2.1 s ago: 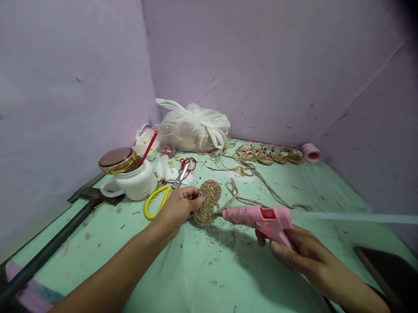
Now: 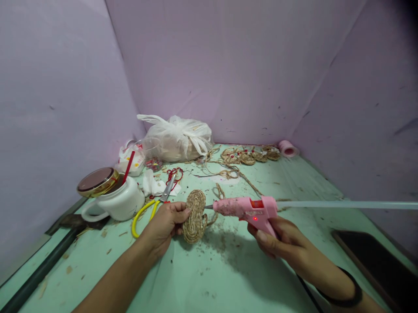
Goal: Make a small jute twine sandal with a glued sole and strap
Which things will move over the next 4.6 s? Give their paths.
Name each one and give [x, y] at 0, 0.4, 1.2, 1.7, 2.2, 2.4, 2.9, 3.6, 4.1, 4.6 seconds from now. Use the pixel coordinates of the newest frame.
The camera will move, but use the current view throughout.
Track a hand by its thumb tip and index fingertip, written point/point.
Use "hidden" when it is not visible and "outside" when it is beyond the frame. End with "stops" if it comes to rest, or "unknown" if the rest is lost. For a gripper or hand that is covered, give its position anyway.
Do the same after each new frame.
pink hot glue gun: [253, 211] [252, 211] [251, 212] [254, 209] [256, 207] [258, 206] [255, 209] [258, 207] [259, 206] [268, 193]
coiled jute twine sole: [195, 217] [193, 216] [194, 216] [194, 216] [195, 217] [196, 219] [195, 216] [196, 219] [197, 222] [198, 227]
left hand: [198, 211]/[192, 217] [197, 210]/[192, 215] [197, 210]/[192, 216] [198, 210]/[194, 215] [199, 211]/[195, 216] [199, 212]/[196, 217] [198, 210]/[195, 214] [199, 212]/[196, 217] [199, 217]/[195, 221] [200, 221]/[194, 225]
right hand: [253, 231]/[254, 242] [253, 230]/[244, 233] [251, 232]/[246, 237] [253, 229]/[248, 233] [255, 226]/[250, 232] [256, 225]/[251, 231] [253, 227]/[253, 236] [255, 225]/[257, 235] [255, 225]/[257, 235] [264, 209]/[259, 215]

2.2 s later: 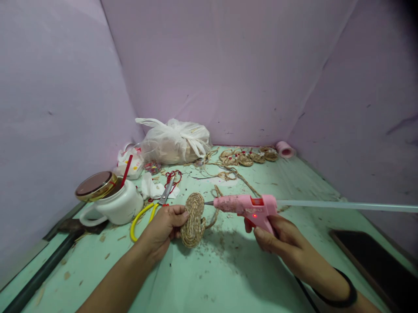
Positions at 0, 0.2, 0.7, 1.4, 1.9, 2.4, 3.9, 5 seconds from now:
pink hot glue gun: [253, 209] [254, 207] [252, 210] [254, 208] [256, 207] [263, 195] [271, 193] [271, 193]
coiled jute twine sole: [193, 220] [194, 222] [193, 219] [194, 222] [195, 225] [196, 230] [193, 244] [197, 244]
left hand: [196, 214]/[193, 219] [197, 215]/[194, 220] [196, 212]/[194, 217] [196, 214]/[194, 220] [197, 219]/[193, 223] [198, 224]/[192, 228] [193, 240]/[187, 245] [189, 259]/[195, 251]
right hand: [252, 228]/[248, 233] [253, 226]/[248, 233] [250, 228]/[250, 237] [252, 226]/[254, 236] [252, 226]/[255, 237] [261, 211]/[256, 216] [249, 227]/[247, 238] [220, 262]/[218, 270]

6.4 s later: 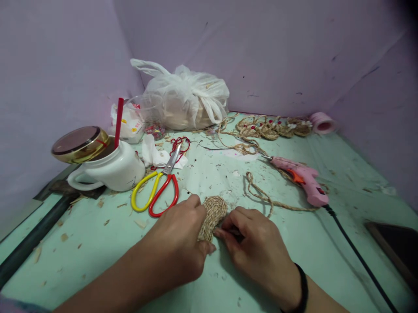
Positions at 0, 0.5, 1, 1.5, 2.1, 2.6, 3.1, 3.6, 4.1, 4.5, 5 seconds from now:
left hand: [211, 245]/[205, 232] [210, 238]/[205, 225] [212, 235]/[204, 223] [209, 225]/[208, 210] [209, 227]/[208, 209] [218, 236]/[210, 210] [213, 228]/[209, 209] [221, 232]/[210, 210] [215, 226]/[209, 211] stops
right hand: [223, 230]/[226, 236] [228, 224]/[231, 231] [226, 227]/[230, 233] [240, 228]/[235, 229] [253, 222]/[249, 231] [259, 227]/[241, 219] [262, 216]/[257, 223] [259, 220]/[251, 223] [252, 221]/[243, 214] [240, 217]/[241, 219] [241, 213]/[244, 218]

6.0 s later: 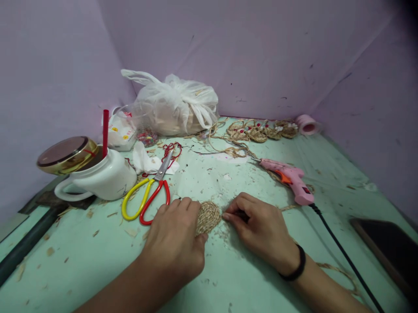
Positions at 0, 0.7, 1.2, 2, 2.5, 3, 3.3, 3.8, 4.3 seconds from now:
coiled jute twine sole: [205, 220] [207, 221] [208, 220] [212, 224] [206, 228] [201, 232] [206, 230] [199, 229] [201, 224]
left hand: [202, 233]/[200, 220] [200, 233]/[206, 217] [200, 231]/[207, 215] [201, 233]/[215, 218] [212, 238]/[215, 214] [187, 197]/[189, 199] [204, 250]/[206, 212] [199, 242]/[201, 225] [197, 241]/[203, 231]
right hand: [227, 213]/[229, 217] [232, 209]/[227, 212] [228, 207]/[226, 208] [237, 216]/[226, 216] [227, 229]/[221, 223] [252, 213]/[251, 199] [225, 238]/[222, 200] [214, 244]/[204, 241] [212, 238]/[199, 238]

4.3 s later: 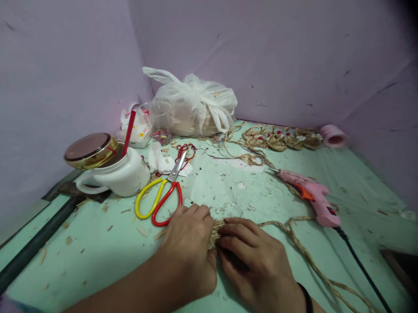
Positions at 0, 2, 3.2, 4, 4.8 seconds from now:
coiled jute twine sole: [215, 233] [224, 237] [272, 239] [253, 235] [248, 241]
left hand: [210, 250]/[215, 240] [222, 250]/[219, 231] [260, 251]/[261, 240] [250, 246]/[243, 234] [243, 236]/[239, 231]
right hand: [226, 250]/[213, 248] outside [285, 222]/[264, 220] [271, 224]/[264, 205] [275, 225]/[253, 219]

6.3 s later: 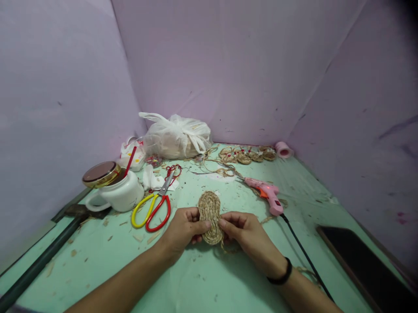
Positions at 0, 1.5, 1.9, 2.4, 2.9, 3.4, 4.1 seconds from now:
coiled jute twine sole: [210, 218] [214, 226] [214, 226] [214, 227] stops
left hand: [215, 224]/[212, 224] [216, 234]/[216, 231] [216, 234]/[216, 231] [217, 235]/[219, 231] [219, 238]/[220, 231] [219, 240]/[220, 233] [218, 234]/[217, 235]
right hand: [215, 221]/[217, 229] [221, 230]/[225, 232] [221, 231]/[226, 233] [221, 232]/[225, 233] [218, 230]/[218, 230] [217, 230]/[217, 230] [219, 228]/[217, 226]

